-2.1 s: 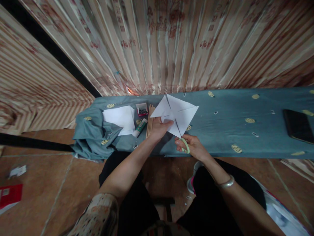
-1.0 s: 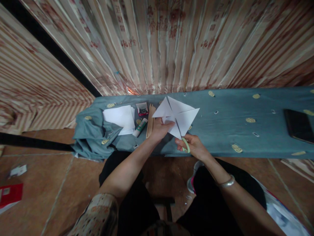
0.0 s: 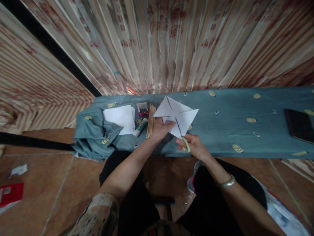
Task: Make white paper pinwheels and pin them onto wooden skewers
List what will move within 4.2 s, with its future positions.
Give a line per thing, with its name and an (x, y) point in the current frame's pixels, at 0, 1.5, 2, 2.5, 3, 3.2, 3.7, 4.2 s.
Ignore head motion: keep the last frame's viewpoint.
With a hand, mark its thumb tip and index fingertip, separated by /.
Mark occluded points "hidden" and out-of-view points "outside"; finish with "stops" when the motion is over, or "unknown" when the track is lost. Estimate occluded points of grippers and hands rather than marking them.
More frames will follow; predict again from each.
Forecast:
white paper square with diagonal cuts: (176, 116) (176, 116) (172, 113) (177, 121) stops
green-handled scissors: (184, 140) (184, 139) (195, 147) (210, 131) (213, 130) (213, 131) (208, 126) (215, 132)
left hand: (176, 123)/(173, 119) (177, 124)/(174, 120) (174, 120)/(171, 115) (176, 128)/(175, 123) (166, 133)/(164, 117) (159, 134)/(160, 120) (141, 124)/(144, 120) (141, 133)/(140, 127)
right hand: (174, 142)/(178, 143) (175, 142)/(179, 145) (186, 148)/(188, 146) (208, 135)/(217, 129) (212, 135)/(220, 131) (212, 135)/(218, 131) (205, 127)/(206, 125) (180, 126)/(178, 122)

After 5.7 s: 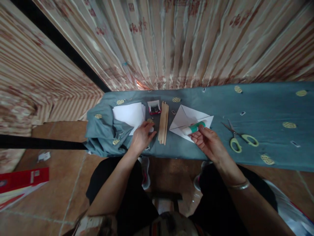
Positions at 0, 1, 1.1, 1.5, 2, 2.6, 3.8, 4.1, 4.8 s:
green and white glue stick: (195, 128) (207, 114) (206, 114) (202, 116) (198, 116) (197, 117) (197, 120) (198, 120) (200, 118)
left hand: (154, 132)/(155, 125) (194, 142)/(196, 129) stops
right hand: (199, 126)/(196, 129) (198, 117)/(201, 115) (196, 119)/(199, 116) (194, 120)/(197, 118) (192, 120)/(196, 118) (191, 121)/(194, 119) (190, 124)/(194, 121) (192, 124)/(195, 122) (193, 122)/(197, 120)

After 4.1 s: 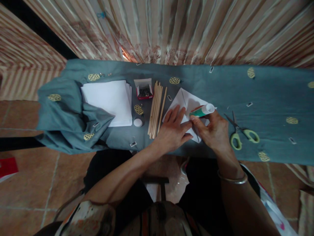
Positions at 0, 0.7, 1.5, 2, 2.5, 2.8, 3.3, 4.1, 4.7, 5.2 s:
green and white glue stick: (202, 111) (204, 108) (200, 106) (203, 107) (230, 107) (243, 113) (221, 127) (196, 135) (189, 137) (156, 122)
white glue stick cap: (138, 123) (138, 123) (138, 123) (138, 123) (138, 123) (140, 124) (144, 125) (167, 139) (168, 141) (141, 128)
left hand: (191, 137)/(191, 125) (191, 137)/(192, 123) (191, 137)/(191, 125) (191, 137)/(193, 123) (194, 137)/(197, 117) (155, 125)/(154, 111) (144, 126)/(148, 119) (171, 147)/(167, 132) (171, 147)/(168, 133) (150, 129)/(149, 121)
right hand: (192, 116)/(195, 113) (193, 114)/(197, 110) (191, 111)/(194, 109) (192, 112)/(194, 110) (226, 105)/(217, 105) (243, 111)/(229, 113) (224, 125)/(211, 122) (198, 137)/(195, 129) (187, 141)/(187, 130) (179, 137)/(179, 124)

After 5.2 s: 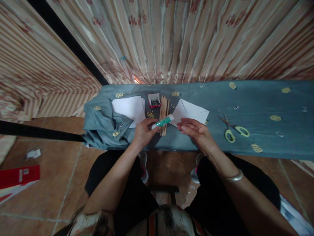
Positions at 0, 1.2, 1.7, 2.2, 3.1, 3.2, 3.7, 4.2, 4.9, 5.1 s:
green and white glue stick: (164, 121) (152, 121) stops
white glue stick cap: (154, 126) (148, 128) stops
left hand: (160, 127)/(159, 121) (189, 134)/(190, 128) (191, 129)/(190, 130) (190, 132)/(190, 131) (188, 131)/(191, 128) stops
right hand: (181, 127)/(181, 121) (201, 127)/(193, 121) (202, 130)/(194, 124) (195, 129)/(195, 129) (191, 124)/(192, 125) (191, 123)/(191, 124) (190, 122)/(191, 124) (191, 122)/(192, 124) (190, 125)/(185, 120) (190, 127)/(185, 120)

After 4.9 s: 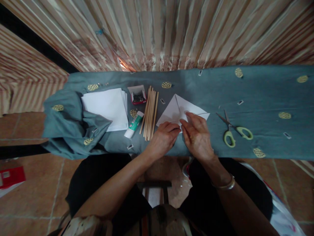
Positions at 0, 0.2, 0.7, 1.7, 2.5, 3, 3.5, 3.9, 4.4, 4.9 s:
white paper square with diagonal cuts: (181, 114) (180, 114) (180, 115) (188, 122) (187, 123) (186, 123) (183, 121) stops
left hand: (178, 135)/(182, 132) (178, 135)/(182, 132) (179, 134)/(180, 132) (174, 129)/(180, 129) (186, 143)/(185, 141) (186, 142)/(184, 140) stops
right hand: (183, 128)/(177, 121) (182, 129)/(176, 121) (188, 127)/(178, 119) (206, 129)/(207, 122) (210, 133)/(205, 129) (195, 135)/(195, 134) (189, 130)/(189, 131) (188, 130)/(188, 130) (188, 129)/(188, 129) (188, 130)/(182, 127)

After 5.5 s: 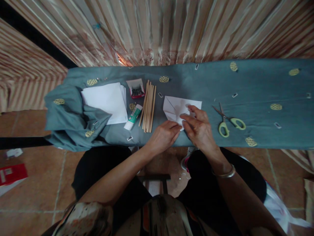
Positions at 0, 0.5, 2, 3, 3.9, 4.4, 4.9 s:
white paper square with diagonal cuts: (180, 113) (180, 112) (183, 115) (181, 112) (183, 113) (184, 116) (185, 117)
left hand: (180, 132)/(183, 130) (181, 133)/(182, 131) (179, 134)/(182, 129) (178, 133)/(182, 129) (178, 132)/(182, 126) (177, 131)/(181, 125) (169, 124)/(176, 120)
right hand: (184, 122)/(178, 118) (183, 128)/(175, 118) (202, 105)/(201, 100) (185, 125)/(175, 118) (192, 121)/(181, 115) (199, 109)/(197, 102) (202, 118)/(199, 112)

